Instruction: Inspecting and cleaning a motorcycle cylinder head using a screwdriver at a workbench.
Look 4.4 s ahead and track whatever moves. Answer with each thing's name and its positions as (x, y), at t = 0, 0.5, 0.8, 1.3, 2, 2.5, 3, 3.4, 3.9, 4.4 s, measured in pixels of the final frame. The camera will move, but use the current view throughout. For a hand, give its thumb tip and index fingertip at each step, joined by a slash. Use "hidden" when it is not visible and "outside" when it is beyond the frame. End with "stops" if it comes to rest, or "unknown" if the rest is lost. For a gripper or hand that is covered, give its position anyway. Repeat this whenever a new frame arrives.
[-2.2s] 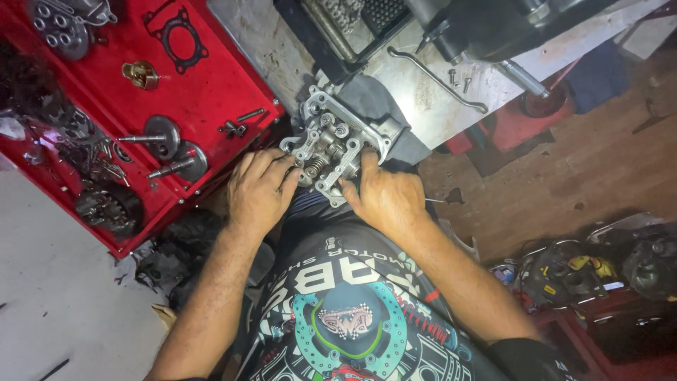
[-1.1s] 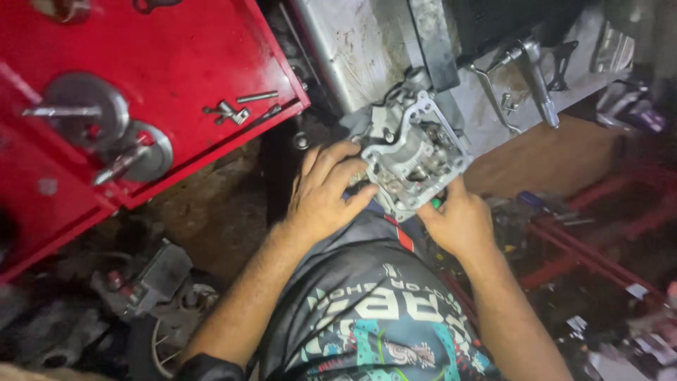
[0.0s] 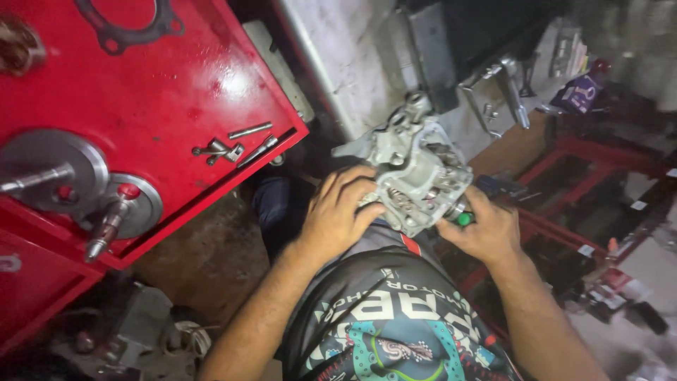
silver cylinder head: (416, 173) (457, 180) (458, 178) (471, 169) (454, 179) (440, 177) (427, 175) (416, 173) (372, 166) (379, 161)
short steel camshaft: (455, 207) (473, 184) (455, 152) (460, 151) (458, 151) (469, 153) (467, 149) stops
green and black screwdriver: (464, 219) (491, 205) (468, 171) (470, 168) (471, 168) (481, 167) (469, 171) (477, 173) (452, 209) (441, 204)
left hand: (385, 208)/(376, 185) (453, 222)/(441, 165) (463, 209)/(455, 147) (481, 198)/(462, 143) (463, 201)/(435, 162) (432, 211)/(399, 174) (438, 216)/(402, 177) (424, 237)/(377, 190) (363, 222)/(324, 199) (363, 205)/(355, 196)
right hand: (441, 220)/(464, 196) (471, 203)/(478, 188) (458, 167)/(459, 158) (470, 170)/(461, 150) (470, 169)/(460, 146) (475, 166)/(472, 142) (463, 174)/(462, 152) (460, 177)/(470, 150) (442, 203)/(441, 190) (431, 198)/(434, 196)

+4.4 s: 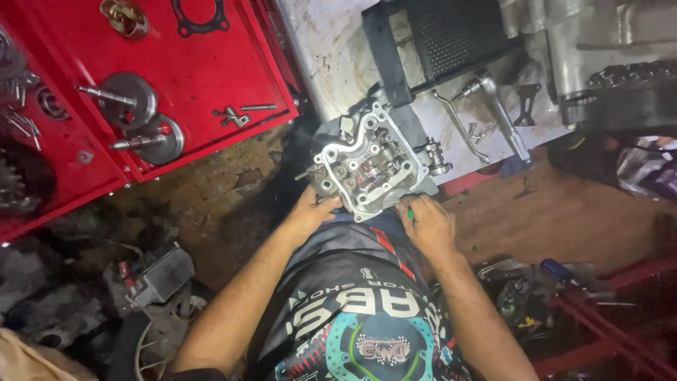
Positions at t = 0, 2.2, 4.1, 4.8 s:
green and black screwdriver: (410, 214) (455, 230) (454, 232) (433, 213)
right hand: (401, 206)/(405, 204) (403, 208)/(409, 204) (404, 208)/(415, 200) (422, 215)/(427, 200)

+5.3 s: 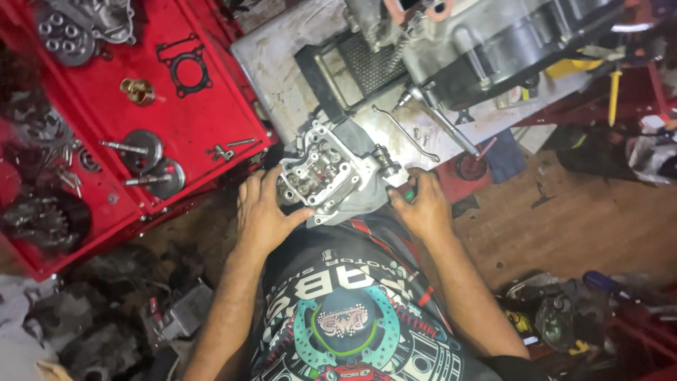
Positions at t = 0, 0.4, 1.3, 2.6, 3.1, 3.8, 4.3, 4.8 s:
green and black screwdriver: (409, 195) (405, 187) (406, 218) (389, 231) (406, 209) (414, 202) (433, 182) (428, 188)
left hand: (311, 214)/(277, 167) (315, 217)/(280, 170) (221, 180)/(212, 167) (267, 198)/(259, 183) (303, 192)/(295, 191) (306, 190)/(293, 191) (294, 195)/(281, 193) (277, 194)/(264, 180)
right hand: (394, 196)/(411, 174) (387, 190)/(409, 165) (384, 216)/(406, 210) (377, 233)/(386, 226) (396, 213)/(399, 204) (407, 207)/(404, 195) (425, 192)/(425, 178) (455, 180)/(454, 179)

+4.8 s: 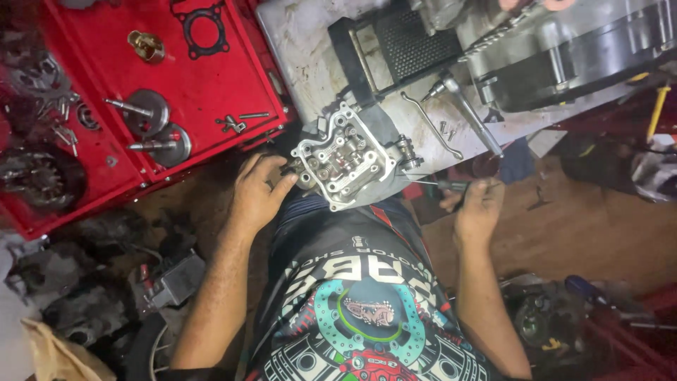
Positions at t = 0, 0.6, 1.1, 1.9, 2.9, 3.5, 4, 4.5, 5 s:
silver cylinder head: (342, 158) (342, 158) (342, 158) (342, 158) (342, 158) (352, 157) (310, 156) (246, 182) (270, 179)
green and black screwdriver: (449, 185) (427, 172) (435, 157) (428, 154) stops
grey cloth rag: (381, 153) (381, 153) (381, 153) (381, 153) (381, 153) (381, 153) (368, 157) (348, 196) (336, 188)
left hand: (296, 177)/(284, 160) (300, 186)/(291, 165) (297, 202)/(286, 180) (312, 196)/(298, 170) (324, 202)/(316, 167) (352, 193)/(335, 117) (299, 175)/(268, 105) (210, 196)/(257, 159) (231, 184)/(284, 172)
right hand: (479, 181)/(477, 179) (426, 176)/(436, 185) (431, 163)/(440, 165) (429, 181)/(439, 166) (397, 193)/(404, 178) (386, 213)/(394, 192) (366, 194)/(377, 163) (378, 176)/(385, 163) (336, 214)/(330, 202)

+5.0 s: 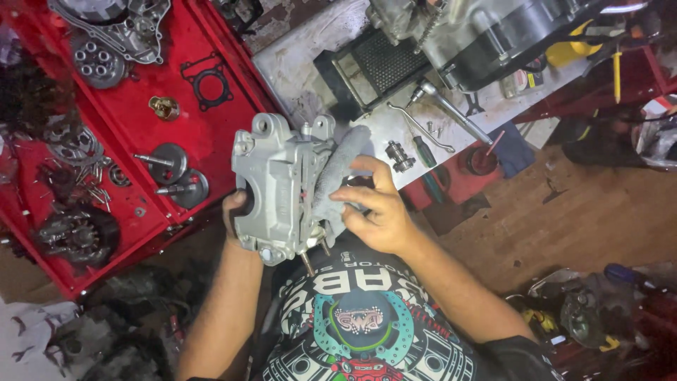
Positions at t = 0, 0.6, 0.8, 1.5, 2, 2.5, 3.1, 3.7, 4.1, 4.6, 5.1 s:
silver cylinder head: (280, 187) (324, 178) (341, 185) (333, 189) (353, 201) (359, 192) (360, 189) (368, 179) (361, 168) (351, 165) (349, 164)
green and black screwdriver: (423, 150) (423, 150) (423, 150) (423, 150) (423, 150) (423, 150) (423, 150) (423, 150) (422, 148) (439, 146) (422, 163)
left hand: (247, 188)/(291, 173) (291, 188)/(286, 120) (309, 200)/(296, 124) (305, 218)/(298, 128) (329, 221)/(371, 171) (327, 185)/(388, 178) (337, 175)/(384, 180) (355, 176)/(396, 161) (333, 195)/(323, 148) (352, 200)/(344, 183) (354, 198)/(344, 184)
right hand: (342, 204)/(334, 193) (361, 190)/(359, 180) (354, 183)/(350, 165) (389, 194)/(367, 197) (374, 216)/(358, 191) (358, 212)/(360, 193) (350, 209)/(356, 197) (382, 220)/(388, 218) (423, 167)/(430, 159) (441, 158)/(444, 143) (423, 163)/(425, 151)

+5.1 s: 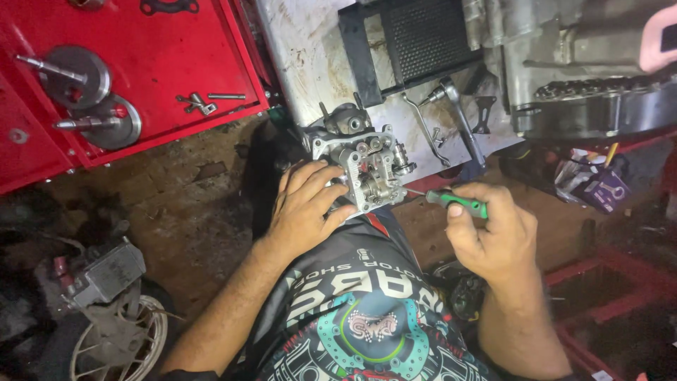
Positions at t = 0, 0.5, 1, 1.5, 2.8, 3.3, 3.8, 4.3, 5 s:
green and black screwdriver: (452, 201) (443, 196) (437, 195) (449, 189) (409, 205) (406, 210) (436, 200) (440, 188) (434, 191)
left hand: (355, 208)/(346, 188) (351, 205)/(346, 187) (355, 208)/(347, 186) (355, 209)/(346, 186) (356, 206)/(349, 191) (354, 207)/(348, 192) (351, 205)/(346, 192) (351, 201)/(346, 193) (325, 211)/(322, 204)
right hand: (455, 203)/(459, 189) (446, 197)/(450, 187) (439, 195)/(443, 188) (452, 188)/(452, 180) (410, 217)/(417, 212) (401, 224)/(412, 216) (434, 198)/(436, 196) (440, 184)/(439, 179) (441, 190)/(442, 182)

